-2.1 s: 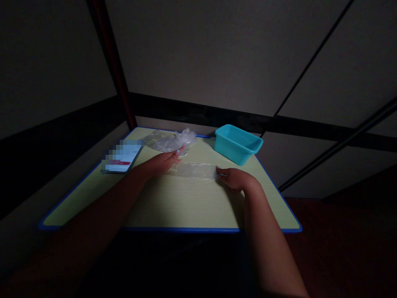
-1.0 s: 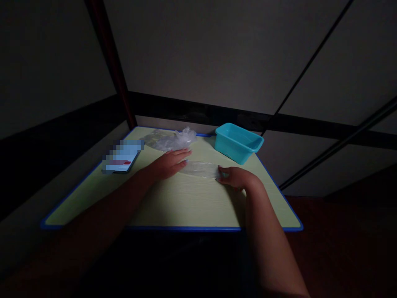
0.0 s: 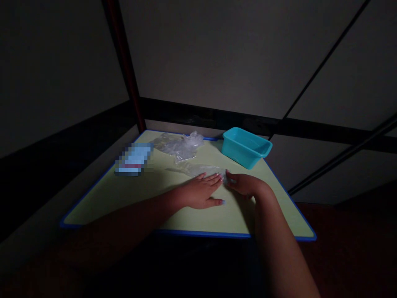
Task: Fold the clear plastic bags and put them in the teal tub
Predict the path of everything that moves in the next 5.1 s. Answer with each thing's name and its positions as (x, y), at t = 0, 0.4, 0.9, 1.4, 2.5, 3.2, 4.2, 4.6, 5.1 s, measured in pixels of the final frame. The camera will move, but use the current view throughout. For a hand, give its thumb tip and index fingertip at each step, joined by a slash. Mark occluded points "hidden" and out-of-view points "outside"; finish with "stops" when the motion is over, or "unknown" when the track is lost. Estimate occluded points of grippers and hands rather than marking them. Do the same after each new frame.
left hand: (223, 204)/(225, 182) (219, 199)/(220, 179) (207, 189)/(207, 172) (215, 206)/(221, 182) (208, 191)/(210, 173) (206, 188)/(209, 171) (202, 183)/(205, 167) stops

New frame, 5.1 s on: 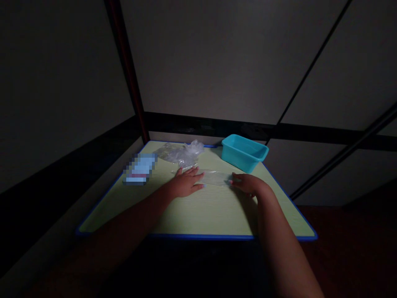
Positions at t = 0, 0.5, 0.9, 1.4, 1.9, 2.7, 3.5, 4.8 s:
left hand: (203, 186)/(204, 175) (202, 187)/(203, 176) (200, 185)/(202, 174) (200, 183)/(203, 172) (201, 184)/(204, 173) (201, 186)/(204, 179) (193, 173)/(191, 169) (199, 177)/(193, 158)
right hand: (230, 182)/(233, 175) (232, 177)/(235, 176) (227, 169)/(228, 167) (228, 167)/(228, 167) (228, 168)/(228, 168) (227, 169)/(228, 170) (228, 169)/(227, 169) (216, 187)/(221, 165)

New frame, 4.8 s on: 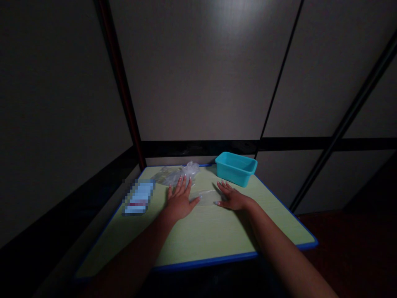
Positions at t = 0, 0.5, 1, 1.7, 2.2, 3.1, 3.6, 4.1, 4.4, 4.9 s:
left hand: (199, 197)/(191, 179) (197, 197)/(193, 183) (197, 198)/(193, 182) (202, 202)/(201, 182) unknown

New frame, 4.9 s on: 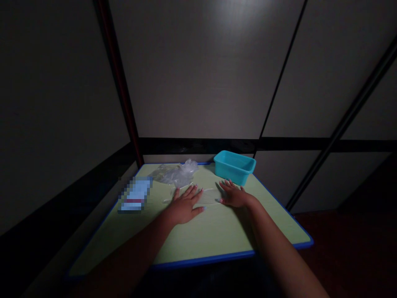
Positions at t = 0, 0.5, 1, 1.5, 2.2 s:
right hand: (218, 202)/(219, 182) (213, 217)/(207, 196) (221, 210)/(213, 202) (221, 188)/(216, 183) (211, 197)/(209, 182)

